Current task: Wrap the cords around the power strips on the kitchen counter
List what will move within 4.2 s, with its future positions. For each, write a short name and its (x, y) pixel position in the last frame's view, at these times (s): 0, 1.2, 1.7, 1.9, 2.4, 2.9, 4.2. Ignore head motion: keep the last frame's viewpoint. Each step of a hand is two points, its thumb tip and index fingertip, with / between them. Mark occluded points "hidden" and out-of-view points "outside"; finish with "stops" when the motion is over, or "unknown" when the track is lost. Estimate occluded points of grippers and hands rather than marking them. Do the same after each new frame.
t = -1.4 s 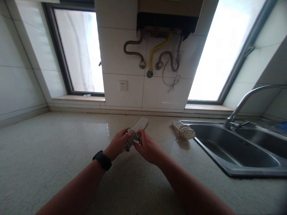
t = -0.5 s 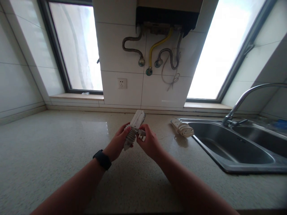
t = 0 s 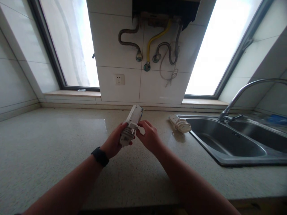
left hand: (127, 124)/(132, 125) (122, 121)/(131, 124) (122, 122)/(132, 124) (122, 122)/(131, 125) (125, 124)/(133, 127) (130, 133)/(126, 121) (128, 130)/(125, 122)
right hand: (138, 130)/(136, 128) (138, 130)/(136, 128) (139, 127)/(137, 124) (138, 127)/(135, 128) (138, 130)/(141, 129) (129, 136)/(132, 134) (133, 137)/(133, 140)

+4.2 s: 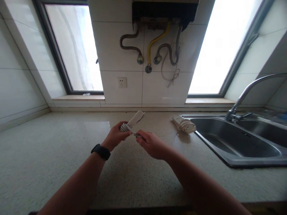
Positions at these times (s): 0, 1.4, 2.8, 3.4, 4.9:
white power strip with blue sockets and cord: (131, 124) (154, 122) (155, 149) (180, 143) (204, 143)
left hand: (132, 132)/(129, 124) (134, 129)/(137, 125) (155, 155)/(158, 148) (149, 143)/(151, 137) (151, 149)/(154, 150)
right hand: (137, 139)/(138, 142) (157, 125)/(157, 121) (172, 140)/(166, 134) (187, 137)/(181, 129) (203, 127)/(202, 133)

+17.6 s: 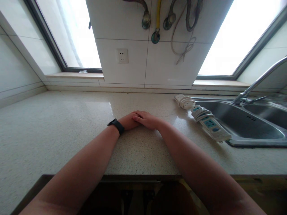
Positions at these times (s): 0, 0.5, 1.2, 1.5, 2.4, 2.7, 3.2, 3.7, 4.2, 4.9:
right hand: (133, 118)/(131, 114) (133, 118)/(131, 114) (133, 118)/(131, 114) (133, 118)/(131, 114) (134, 116)/(134, 100) (131, 120)/(130, 105) (131, 119)/(130, 107) (132, 120)/(131, 108) stops

